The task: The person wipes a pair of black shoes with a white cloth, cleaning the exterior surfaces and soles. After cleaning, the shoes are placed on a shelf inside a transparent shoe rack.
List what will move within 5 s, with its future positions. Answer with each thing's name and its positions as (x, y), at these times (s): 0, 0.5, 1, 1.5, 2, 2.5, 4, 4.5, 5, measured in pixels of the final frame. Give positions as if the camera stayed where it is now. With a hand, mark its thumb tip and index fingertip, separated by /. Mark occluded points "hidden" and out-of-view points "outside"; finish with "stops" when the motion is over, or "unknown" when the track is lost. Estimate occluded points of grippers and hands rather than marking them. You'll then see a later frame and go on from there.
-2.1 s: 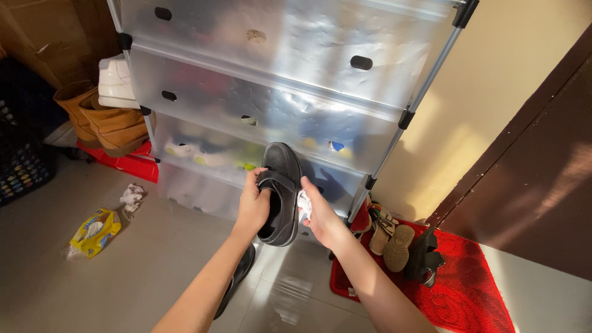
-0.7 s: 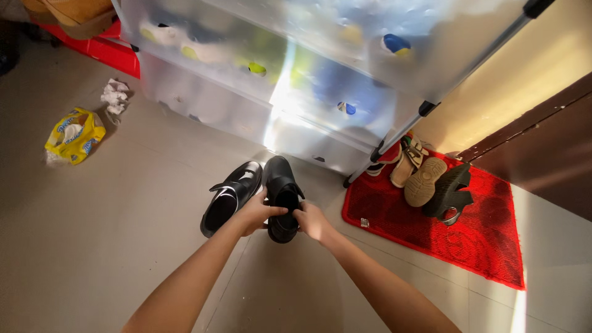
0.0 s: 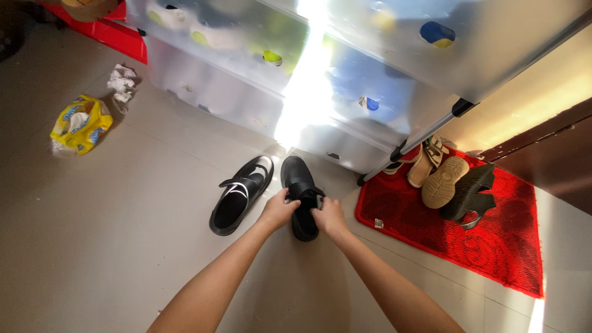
black strap shoe (right foot): (300, 195) (304, 207) stops
black strap shoe (left foot): (241, 193) (241, 193) (248, 188) (277, 147) (274, 163) (290, 177) (305, 182) (291, 186) (300, 185)
crumpled white cloth wipe: hidden (283, 186) (275, 199) (292, 200) (320, 200) (343, 130) (369, 127) (346, 149) (350, 148)
left hand: (298, 201)/(293, 191) (227, 169)/(214, 162) (235, 168)/(241, 167) (241, 128)/(246, 130) (239, 116)/(293, 145) (270, 115)/(310, 151) (296, 110)/(331, 153) (288, 113)/(322, 152) (292, 114)/(325, 154)
right hand: (314, 208)/(323, 200) (271, 190)/(281, 180) (260, 208)/(257, 202) (296, 172)/(295, 170) (306, 188)/(312, 186) (338, 133)/(340, 104) (381, 134)/(384, 117) (366, 168)/(353, 117) (364, 165)/(352, 145)

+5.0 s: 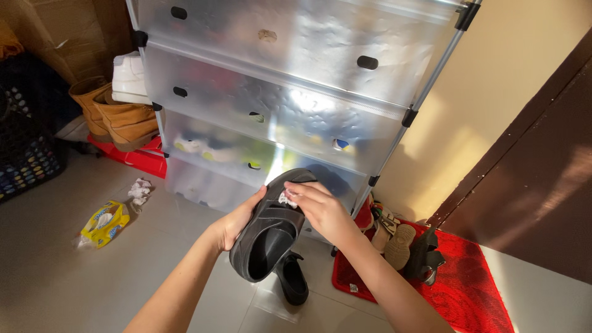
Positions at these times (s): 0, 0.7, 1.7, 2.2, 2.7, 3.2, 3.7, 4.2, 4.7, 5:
black strap shoe (left foot): (270, 227) (277, 222) (271, 226) (285, 220) (265, 191) (259, 189) (255, 184) (270, 174) (260, 181) (257, 185)
crumpled white cloth wipe: (288, 198) (306, 180) (276, 197) (318, 159) (290, 179) (292, 180) (292, 217) (269, 178) (259, 216) (295, 185)
left hand: (263, 187)/(285, 209) (270, 185)/(289, 207) (268, 183)/(267, 201) (265, 185)/(290, 206) (249, 175)/(283, 181) (229, 174)/(269, 177) (223, 165)/(257, 167) (258, 167)/(263, 171) (228, 168)/(260, 165) (228, 178)/(261, 172)
right hand: (297, 206)/(288, 196) (317, 182)/(308, 174) (284, 197)/(272, 187) (322, 163)/(318, 152) (291, 187)/(287, 177) (295, 194)/(290, 179) (292, 211)/(284, 204) (258, 214)/(265, 186) (280, 226)/(275, 215) (309, 196)/(301, 184)

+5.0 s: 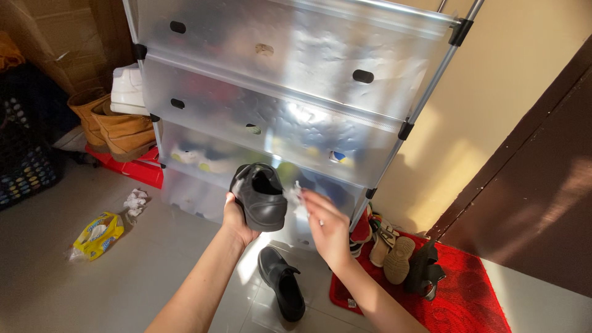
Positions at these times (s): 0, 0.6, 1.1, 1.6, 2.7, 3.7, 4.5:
black strap shoe (left foot): (258, 196) (261, 197) (263, 215) (269, 244) (267, 233) (280, 226) (283, 226)
crumpled white cloth wipe: (296, 197) (290, 181) (285, 176) (278, 205) (298, 200) (319, 208) (317, 200)
left hand: (230, 189)/(262, 183) (243, 187)/(274, 189) (263, 200)/(284, 210) (262, 206)/(283, 229) (255, 205)/(278, 224) (258, 205)/(283, 216) (283, 227)/(272, 212)
right hand: (311, 209)/(302, 196) (290, 208)/(287, 190) (301, 208)/(288, 188) (299, 219)/(289, 215) (308, 216)/(294, 206) (321, 205)/(310, 194) (304, 202)/(298, 204)

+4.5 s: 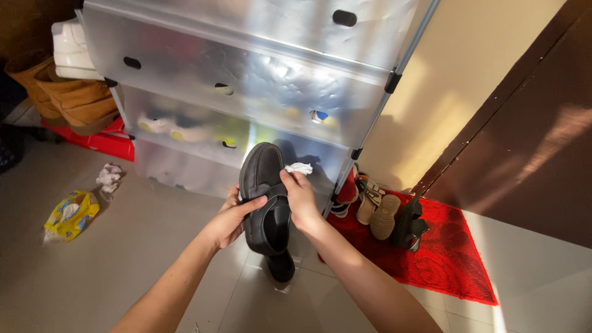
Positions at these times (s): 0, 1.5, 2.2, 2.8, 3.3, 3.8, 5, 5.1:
black strap shoe (right foot): (280, 264) (280, 264) (234, 199) (197, 185) (240, 197) (280, 208) (289, 176) (279, 158)
black strap shoe (left foot): (264, 198) (243, 254) (237, 254) (227, 214) (223, 193) (243, 183) (255, 130) (259, 124)
crumpled white cloth wipe: (298, 169) (294, 270) stops
left hand: (263, 200)/(251, 184) (245, 256)/(223, 253) (239, 260)/(223, 254) (223, 230)/(216, 213) (223, 209)/(213, 187) (239, 193)/(234, 180) (247, 167)/(239, 155) (240, 159)/(234, 143)
right hand: (284, 173)/(279, 175) (291, 235)/(297, 227) (272, 268)/(276, 240) (270, 219)/(275, 205) (292, 186)/(280, 179) (311, 180)/(279, 187) (331, 168)/(265, 165) (340, 157)/(279, 158)

